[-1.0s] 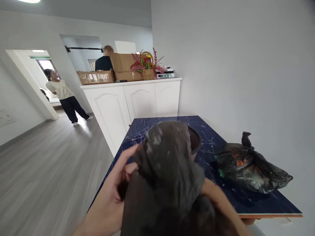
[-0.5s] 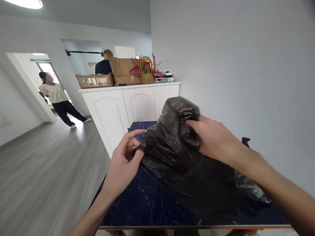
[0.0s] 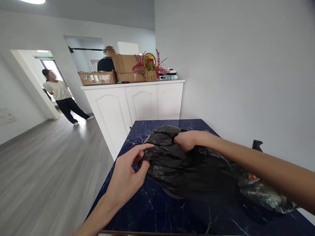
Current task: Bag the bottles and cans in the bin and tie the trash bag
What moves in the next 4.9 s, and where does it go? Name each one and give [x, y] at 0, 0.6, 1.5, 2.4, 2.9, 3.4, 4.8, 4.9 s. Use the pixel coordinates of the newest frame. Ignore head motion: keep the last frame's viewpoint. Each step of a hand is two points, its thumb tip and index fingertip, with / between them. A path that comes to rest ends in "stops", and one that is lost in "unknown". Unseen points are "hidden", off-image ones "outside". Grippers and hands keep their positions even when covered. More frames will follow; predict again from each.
black bin liner: [182, 164] [185, 170] [172, 143] [176, 164] [174, 164] [175, 163] [216, 129] [216, 129]
small grey plastic bin: [170, 177] [170, 177] [170, 177] [170, 177] [170, 177] [177, 173] [212, 144] [212, 144]
left hand: [146, 157]/[153, 148] [152, 155]/[159, 151] [149, 136]/[147, 138] [147, 182]/[156, 191] [145, 166]/[146, 147] [160, 149]/[162, 145] [152, 162]/[153, 161] [154, 165]/[154, 162]

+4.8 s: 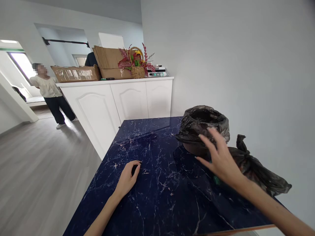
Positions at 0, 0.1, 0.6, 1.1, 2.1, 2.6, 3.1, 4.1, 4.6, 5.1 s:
translucent black trash bag: [253, 172] [253, 172] [253, 172] [253, 172] [253, 172] [253, 172] [253, 172] [253, 172] [251, 167] [241, 172]
left hand: [140, 166]/[142, 164] [142, 169]/[143, 165] [141, 199]/[142, 179] [141, 198]/[142, 178] [140, 194]/[143, 175] [138, 193]/[143, 175] [140, 194]/[144, 177] [138, 194]/[142, 177] stops
right hand: [199, 154]/[200, 136] [192, 171]/[187, 154] [183, 192]/[180, 176] [183, 191]/[179, 177] [182, 189]/[177, 176] [181, 192]/[178, 175] [182, 192]/[177, 179] [224, 178]/[217, 168] [251, 159]/[249, 152] [239, 162]/[238, 158]

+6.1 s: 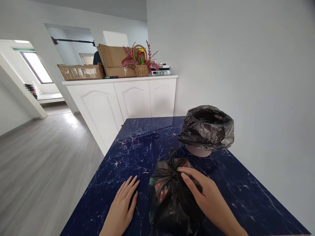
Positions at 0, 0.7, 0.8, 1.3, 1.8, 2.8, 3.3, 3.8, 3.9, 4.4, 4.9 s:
translucent black trash bag: [175, 195] [178, 197] [177, 197] [177, 197] [176, 195] [182, 198] [183, 205] [173, 198] [172, 199] [174, 203] [175, 208]
left hand: [137, 195]/[141, 180] [167, 174]/[174, 165] [167, 174]/[176, 162] [162, 165]/[169, 157] [141, 155]/[138, 150] [166, 194]/[175, 189] [165, 230]/outside outside [158, 228]/[163, 223] [163, 202]/[164, 191] [159, 222]/[154, 233]
right hand: [182, 176]/[177, 170] [190, 183]/[183, 176] [190, 183]/[183, 176] [187, 182]/[183, 175] [201, 182]/[194, 171] [216, 197]/[214, 186] outside unknown

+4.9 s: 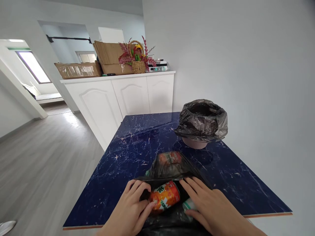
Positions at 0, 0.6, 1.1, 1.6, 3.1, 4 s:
translucent black trash bag: [170, 193] [176, 194] [168, 184] [165, 181] [161, 186] [165, 173]
clear bottle with teal cap: [190, 207] [190, 207] [190, 207] [168, 187] [107, 144] [107, 145]
left hand: [154, 204]/[149, 213] [156, 186]/[148, 186] [146, 180]/[146, 186] [145, 204]/[141, 205] [109, 135]/[98, 132] [149, 178]/[150, 165]
right hand: [191, 209]/[178, 183] [182, 194]/[173, 174] [186, 207]/[168, 170] [182, 196]/[176, 177] [182, 191]/[175, 175] [177, 161]/[171, 149]

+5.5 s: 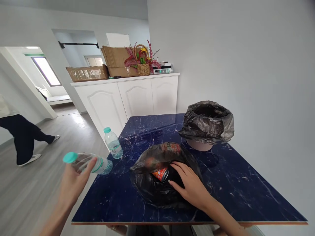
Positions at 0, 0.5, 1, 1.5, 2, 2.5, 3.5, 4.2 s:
translucent black trash bag: [165, 177] [165, 177] [165, 177] [165, 177] [165, 177] [166, 177] [173, 176] [175, 184]
clear bottle with teal cap: [90, 164] [101, 156] [102, 153] stops
orange soda can: [160, 173] [158, 173] [161, 171] [163, 192] [98, 172] stops
orange soda can: [170, 148] [170, 148] [170, 148] [170, 148] [170, 148] [170, 148] [168, 154] [141, 163]
left hand: [97, 156]/[92, 156] [109, 147]/[100, 147] [104, 151]/[82, 145] [150, 209]/[147, 181] [105, 171]/[96, 165] [104, 170]/[92, 167] [162, 199]/[168, 183] [154, 187]/[155, 173]
right hand: [172, 181]/[170, 165] [164, 179]/[163, 165] [164, 176]/[165, 164] [176, 212]/[172, 180] [171, 183]/[166, 172] [173, 168]/[164, 155] [172, 160]/[171, 153] [142, 173]/[143, 156]

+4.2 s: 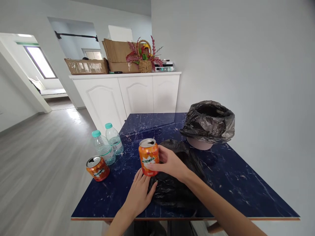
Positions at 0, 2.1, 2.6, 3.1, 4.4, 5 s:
translucent black trash bag: [176, 180] [175, 191] [167, 192] [177, 192] [174, 180] [173, 185]
orange soda can: [149, 157] [122, 152] stops
left hand: [156, 183]/[156, 169] [151, 186]/[144, 169] [145, 194]/[151, 180] [139, 176]/[136, 160] [162, 167]/[165, 156] [155, 194]/[160, 180]

